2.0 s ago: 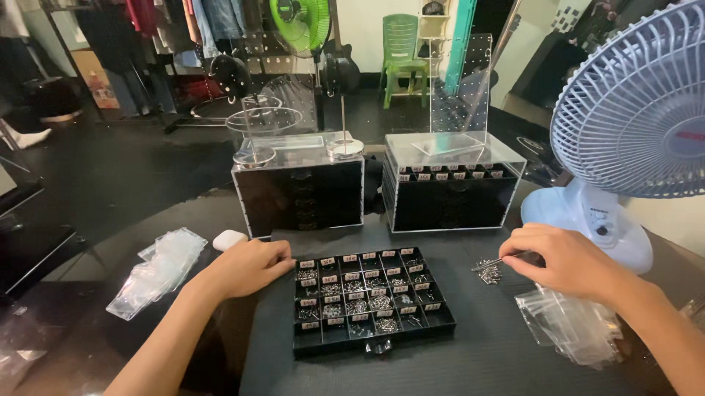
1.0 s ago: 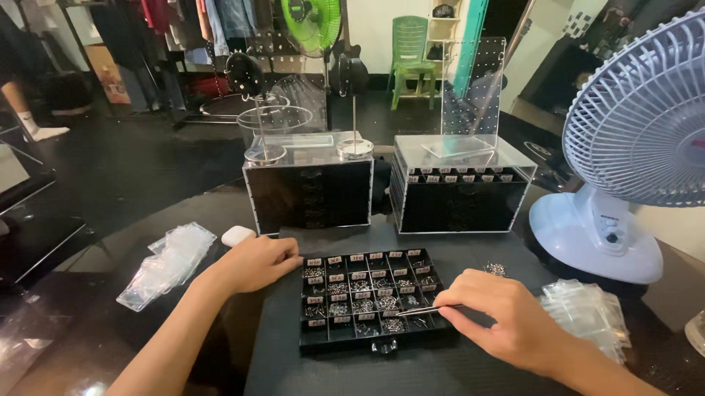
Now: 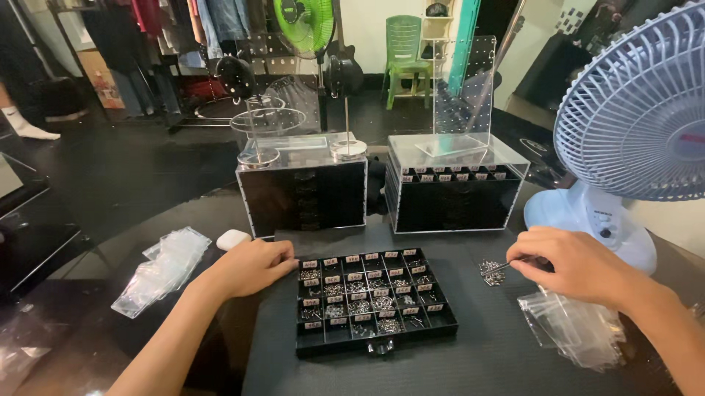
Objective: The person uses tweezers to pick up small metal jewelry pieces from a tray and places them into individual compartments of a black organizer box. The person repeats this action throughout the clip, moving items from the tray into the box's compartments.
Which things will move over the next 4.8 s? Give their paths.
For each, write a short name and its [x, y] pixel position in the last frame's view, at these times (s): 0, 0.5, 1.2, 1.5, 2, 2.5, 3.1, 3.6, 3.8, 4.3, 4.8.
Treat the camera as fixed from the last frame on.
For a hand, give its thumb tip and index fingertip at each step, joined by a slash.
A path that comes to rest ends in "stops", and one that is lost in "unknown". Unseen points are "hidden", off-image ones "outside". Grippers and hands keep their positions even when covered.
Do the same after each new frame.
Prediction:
metal tweezers: [510, 264] [506, 264] [505, 260] [468, 276] [416, 308] [500, 266] [504, 268] [501, 262] [497, 259] [473, 270] [425, 308]
right hand: [517, 264]/[519, 274] [518, 264]/[516, 269] [519, 260]/[513, 265] [483, 275]/[475, 278] [437, 307]/[430, 307] [510, 267]/[508, 269] [514, 269]/[514, 275] [514, 263]/[510, 267] [511, 260]/[506, 264] [489, 270]/[482, 275] [439, 307]/[432, 309]

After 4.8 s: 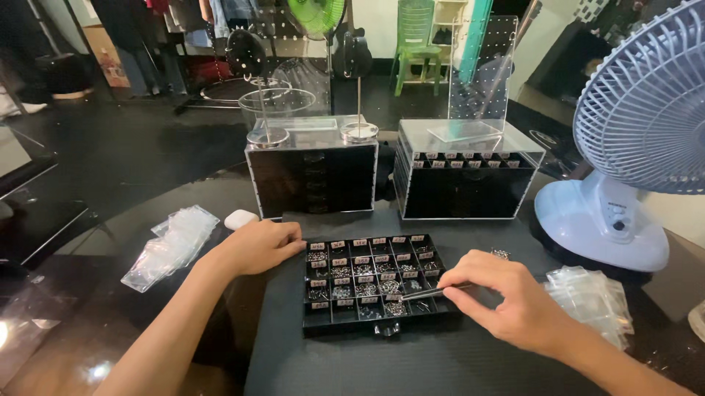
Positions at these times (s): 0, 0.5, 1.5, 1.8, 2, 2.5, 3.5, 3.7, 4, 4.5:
metal tweezers: [433, 293] [501, 241] [515, 254] [504, 251] [466, 270] [444, 276] [516, 250] [509, 244] [452, 276] [476, 245]
right hand: [448, 292]/[441, 293] [515, 244]/[509, 242] [524, 253]/[523, 262] [519, 251]/[515, 260] [482, 272]/[474, 270] [463, 278]/[456, 273] [528, 251]/[526, 262] [526, 246]/[520, 253] [471, 279]/[464, 277] [492, 252]/[486, 245]

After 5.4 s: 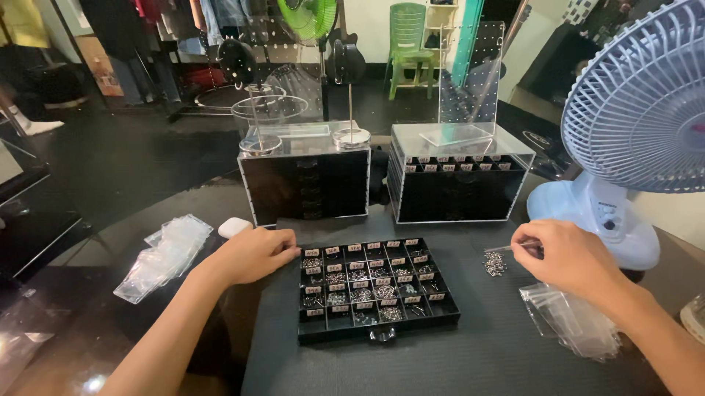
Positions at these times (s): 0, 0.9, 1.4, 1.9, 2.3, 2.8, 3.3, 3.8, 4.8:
metal tweezers: [511, 247] [427, 301] [505, 251] [515, 257] [514, 254] [513, 249] [510, 256] [504, 259] [499, 252]
right hand: [522, 248]/[521, 261] [440, 303]/[433, 302] [523, 253]/[521, 260] [524, 258]/[526, 266] [526, 254]/[527, 262] [527, 249]/[527, 258] [525, 254]/[527, 264] [515, 259]/[513, 265] [515, 253]/[512, 262]

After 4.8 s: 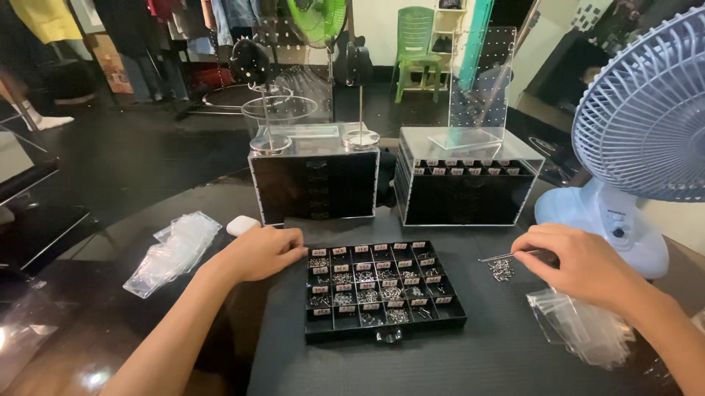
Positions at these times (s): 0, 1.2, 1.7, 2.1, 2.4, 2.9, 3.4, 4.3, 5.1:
metal tweezers: [507, 256] [520, 258] [517, 255] [489, 259] [434, 299] [478, 254] [518, 257] [523, 257] [523, 252]
right hand: [523, 257]/[520, 267] [531, 259]/[530, 269] [532, 255]/[529, 267] [505, 261]/[499, 264] [449, 299]/[444, 300] [493, 258]/[487, 257] [528, 259]/[524, 266] [531, 258]/[532, 263] [535, 252]/[532, 260]

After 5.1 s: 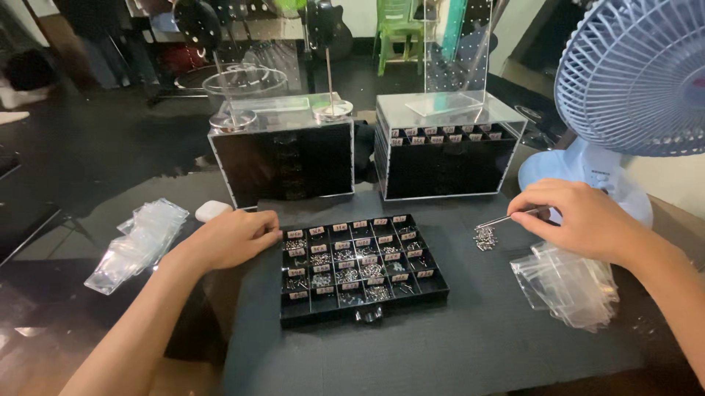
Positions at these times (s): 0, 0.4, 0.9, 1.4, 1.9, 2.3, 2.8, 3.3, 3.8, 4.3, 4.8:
metal tweezers: [506, 218] [466, 228] [431, 248] [508, 225] [504, 223] [466, 234] [423, 250] [507, 217] [504, 218] [490, 219] [419, 274]
right hand: [518, 217]/[515, 226] [482, 229]/[477, 229] [446, 249]/[438, 245] [518, 227]/[514, 233] [513, 223]/[509, 229] [484, 235]/[477, 239] [444, 249]/[436, 245] [519, 216]/[516, 225] [515, 217]/[512, 226] [503, 218]/[498, 224] [432, 275]/[428, 277]

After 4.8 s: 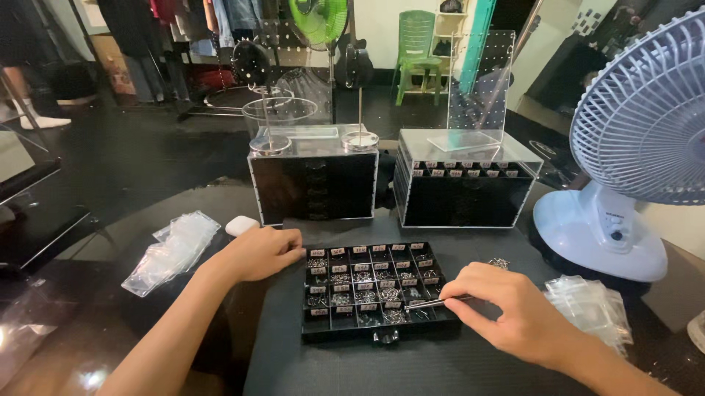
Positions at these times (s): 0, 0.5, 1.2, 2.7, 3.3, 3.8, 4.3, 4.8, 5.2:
metal tweezers: [436, 301] [499, 259] [524, 271] [527, 268] [526, 266] [438, 300] [521, 269] [521, 269] [514, 266]
right hand: [449, 304]/[445, 305] [514, 263]/[509, 266] [534, 270]/[536, 282] [535, 268]/[538, 278] [536, 265]/[539, 277] [454, 299]/[450, 301] [531, 270]/[528, 279] [530, 270]/[531, 280] [527, 264]/[525, 274]

